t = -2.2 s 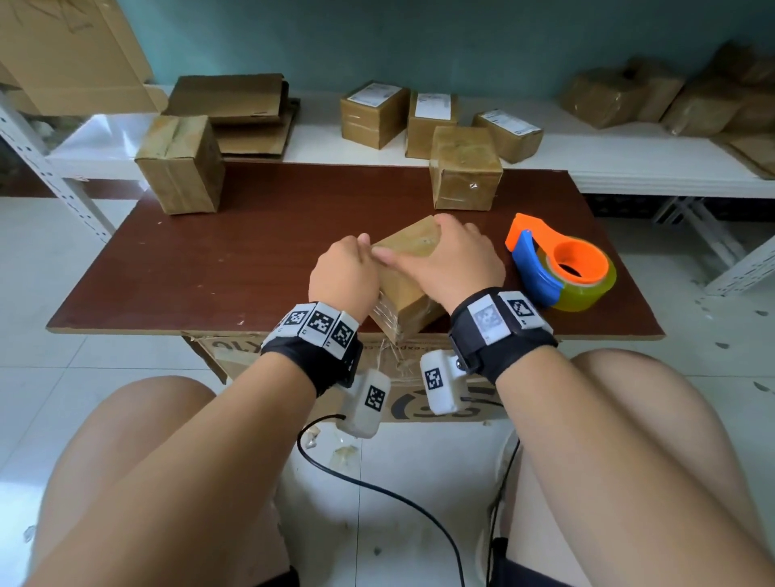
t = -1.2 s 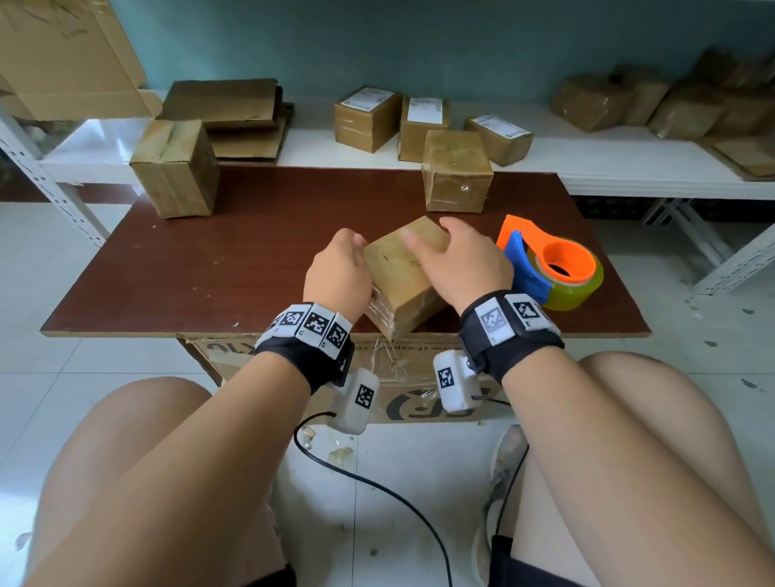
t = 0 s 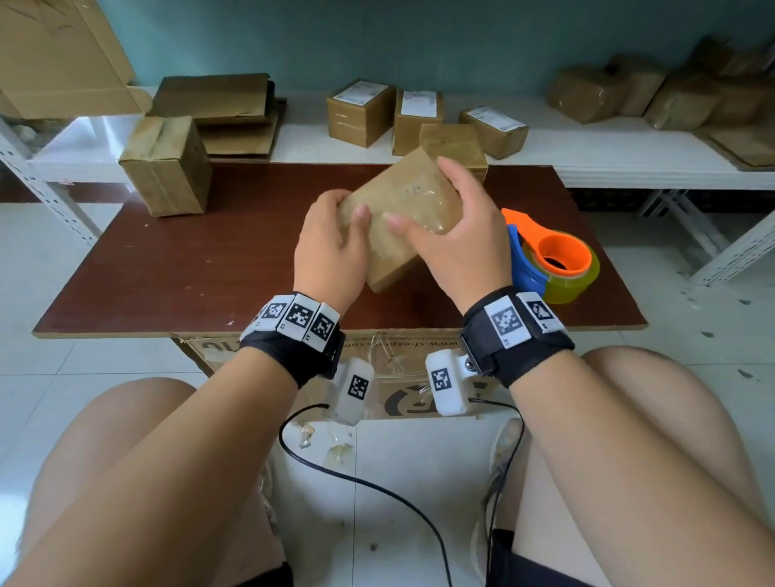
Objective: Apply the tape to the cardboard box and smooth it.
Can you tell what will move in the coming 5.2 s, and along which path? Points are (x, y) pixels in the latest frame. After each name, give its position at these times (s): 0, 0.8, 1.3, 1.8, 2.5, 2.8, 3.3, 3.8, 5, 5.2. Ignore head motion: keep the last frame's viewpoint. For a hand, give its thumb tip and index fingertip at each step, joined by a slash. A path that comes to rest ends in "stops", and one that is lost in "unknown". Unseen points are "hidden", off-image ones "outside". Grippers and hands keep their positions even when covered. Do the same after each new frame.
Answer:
small taped cardboard box: (397, 215) (393, 201) (384, 197) (375, 195) (380, 200) (380, 123) (366, 125) (370, 154) (363, 158) (363, 158)
left hand: (359, 203)/(348, 196) (349, 173)/(341, 151) (397, 234)/(338, 139) (359, 187)/(303, 161) (349, 198)/(359, 178) (339, 125)/(343, 125) (340, 111)/(340, 108) (355, 147)/(356, 160) (214, 193)/(210, 191) (175, 192)/(174, 193)
right hand: (396, 213)/(442, 162) (428, 192)/(479, 151) (441, 178)/(454, 169) (425, 200)/(432, 190) (395, 210)/(416, 189) (393, 139)/(423, 117) (374, 115)/(388, 108) (374, 162)/(393, 144) (251, 208)/(255, 192) (213, 200)/(207, 183)

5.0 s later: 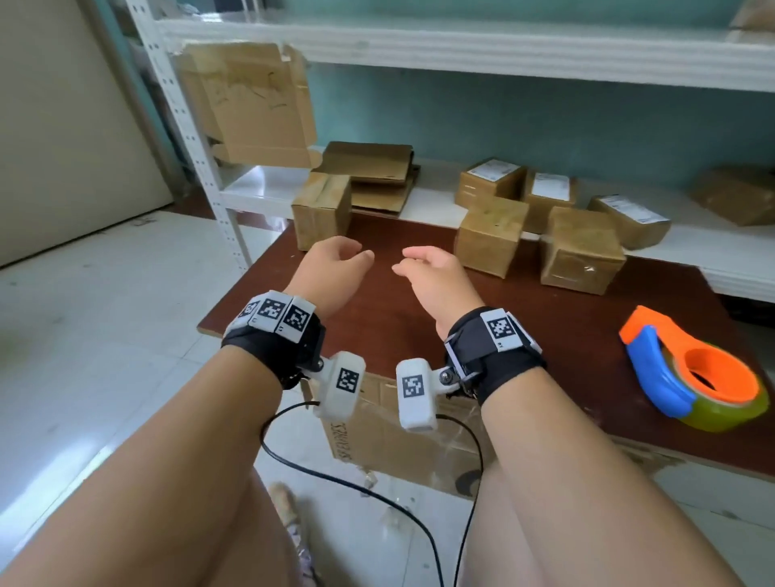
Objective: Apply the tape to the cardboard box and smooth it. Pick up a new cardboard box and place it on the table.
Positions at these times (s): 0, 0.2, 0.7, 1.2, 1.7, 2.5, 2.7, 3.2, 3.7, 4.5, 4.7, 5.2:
cardboard box with a hole: (322, 209) (322, 209) (325, 211) (373, 203) (486, 286) (490, 300) (486, 301) (464, 309) (482, 315) (475, 325) stops
left hand: (370, 247)/(362, 242) (334, 239)/(331, 238) (297, 196)/(307, 215) (344, 194)/(353, 205) (475, 241)/(469, 273) (490, 301)/(504, 288) (466, 297)/(459, 270) (483, 288)/(446, 289) (474, 289)/(473, 288) (468, 285)/(466, 279) stops
right hand: (396, 264)/(399, 249) (362, 250)/(359, 234) (324, 229)/(338, 215) (376, 223)/(383, 206) (505, 290)/(530, 277) (524, 275)/(508, 291) (531, 282)/(522, 292) (485, 316)/(499, 328) (503, 283)/(558, 270) (473, 301)/(531, 294) (475, 301)/(529, 295) (490, 291)/(526, 296)

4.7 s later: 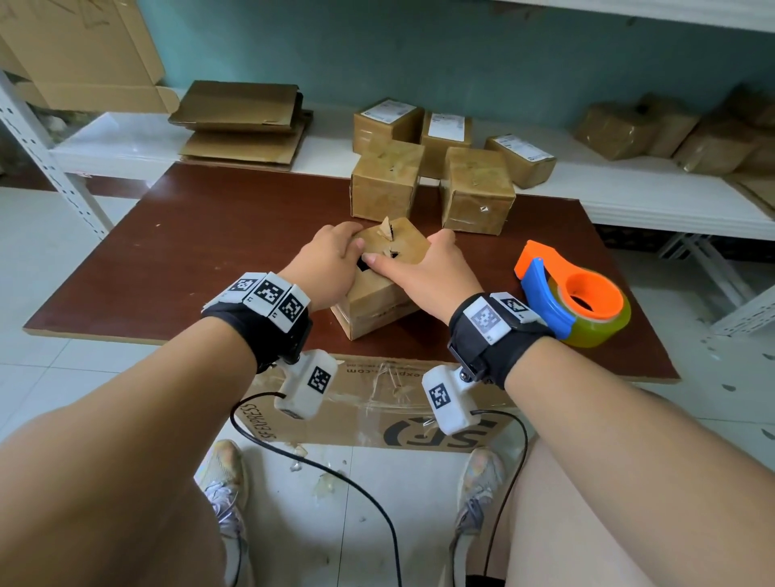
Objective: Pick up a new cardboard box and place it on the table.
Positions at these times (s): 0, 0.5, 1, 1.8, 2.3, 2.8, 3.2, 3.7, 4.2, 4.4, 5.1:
left hand: (362, 235)/(361, 231) (359, 237)/(358, 229) (357, 237)/(364, 229) (353, 230)/(330, 229) (352, 229)/(332, 232) (350, 227)/(328, 226) (349, 228)/(327, 228) (327, 236)/(329, 245) (306, 219)/(350, 255) (313, 221)/(338, 251) (354, 236)/(344, 250)
right hand: (367, 253)/(425, 241) (382, 241)/(424, 243) (384, 228)/(425, 244) (392, 240)/(416, 236) (379, 231)/(417, 249) (394, 222)/(414, 246) (406, 221)/(415, 246) (348, 247)/(408, 219) (365, 222)/(407, 225) (349, 245)/(404, 224) (393, 220)/(399, 224)

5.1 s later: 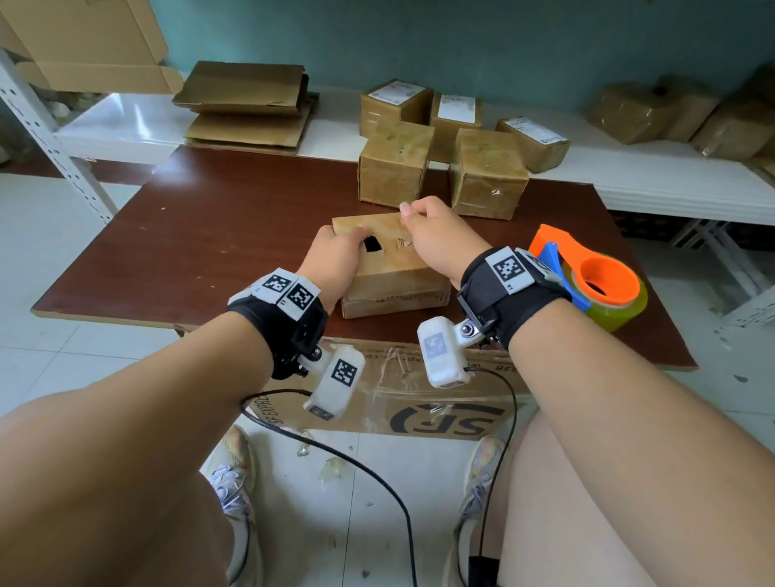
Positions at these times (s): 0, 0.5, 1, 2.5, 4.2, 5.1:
cardboard box with a hole: (389, 264) (393, 263) (389, 267) (377, 264) (419, 264) (491, 258)
left hand: (363, 218)/(352, 234) (385, 223)/(364, 237) (351, 201)/(381, 236) (382, 213)/(364, 231) (333, 251)/(336, 255) (420, 198)/(382, 206)
right hand: (403, 201)/(408, 206) (395, 206)/(408, 204) (373, 220)/(406, 203) (402, 226)/(409, 195) (418, 227)/(424, 236) (459, 212)/(465, 207)

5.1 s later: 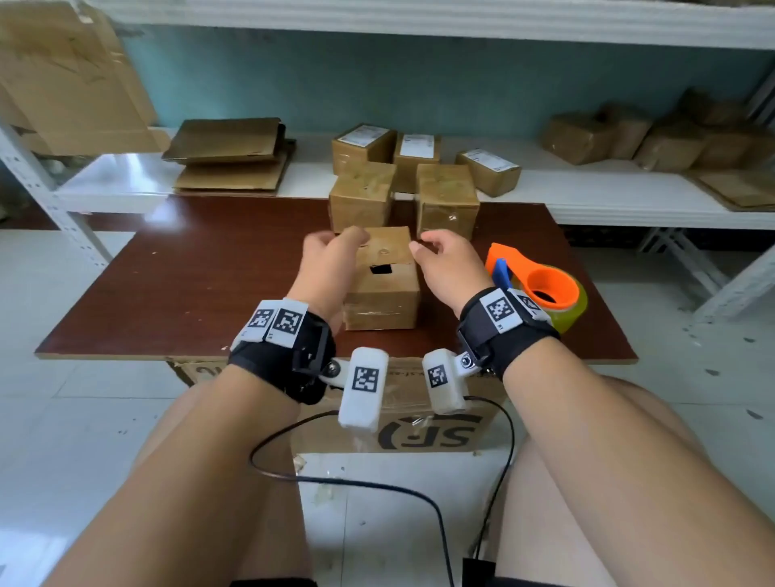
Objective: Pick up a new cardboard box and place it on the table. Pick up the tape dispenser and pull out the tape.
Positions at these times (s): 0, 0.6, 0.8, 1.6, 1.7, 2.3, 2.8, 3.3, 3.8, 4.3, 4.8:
cardboard box with a hole: (381, 277) (353, 320) stops
orange and blue tape dispenser: (539, 287) (523, 274) (510, 233) (371, 230) (380, 233) (392, 258) (387, 255) (394, 262) (394, 268) (403, 266) (411, 268)
left hand: (372, 230)/(345, 238) (398, 232)/(396, 222) (390, 238)/(397, 229) (305, 209)/(343, 243) (324, 210)/(361, 241) (337, 215)/(355, 224) (337, 226)/(349, 225) (347, 224)/(352, 234) (330, 229)/(342, 238) stops
right hand: (412, 239)/(420, 233) (515, 275)/(529, 297) (504, 226)/(510, 248) (380, 191)/(355, 218) (401, 180)/(368, 220) (376, 239)/(414, 285) (361, 257)/(443, 282) (371, 268)/(457, 276) (375, 278)/(464, 282) (385, 278)/(470, 285) (393, 281)/(481, 289)

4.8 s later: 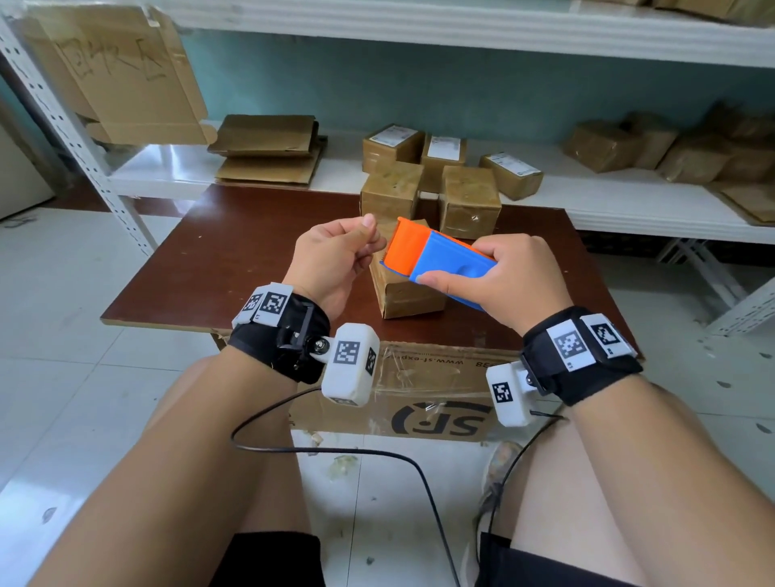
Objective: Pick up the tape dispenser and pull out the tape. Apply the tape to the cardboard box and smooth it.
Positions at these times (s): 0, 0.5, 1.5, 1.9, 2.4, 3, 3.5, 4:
orange and blue tape dispenser: (440, 260) (440, 259) (467, 248) (482, 242) (504, 281) (532, 289) stops
strip of clear tape: hidden hidden hidden hidden (447, 238) (418, 244) (427, 230) (420, 232)
left hand: (371, 223)/(378, 234) (369, 225)/(375, 233) (418, 225)/(411, 226) (439, 224)/(435, 224) (429, 224)/(426, 228) (418, 223)/(415, 227) (412, 225)/(375, 185) (409, 216)/(405, 208)
right hand: (424, 270)/(500, 283) (426, 271)/(500, 282) (447, 247)/(510, 273) (453, 235)/(515, 263) (487, 269)/(527, 281) (426, 245)/(431, 249) (421, 246)/(443, 256) (433, 229)/(446, 226)

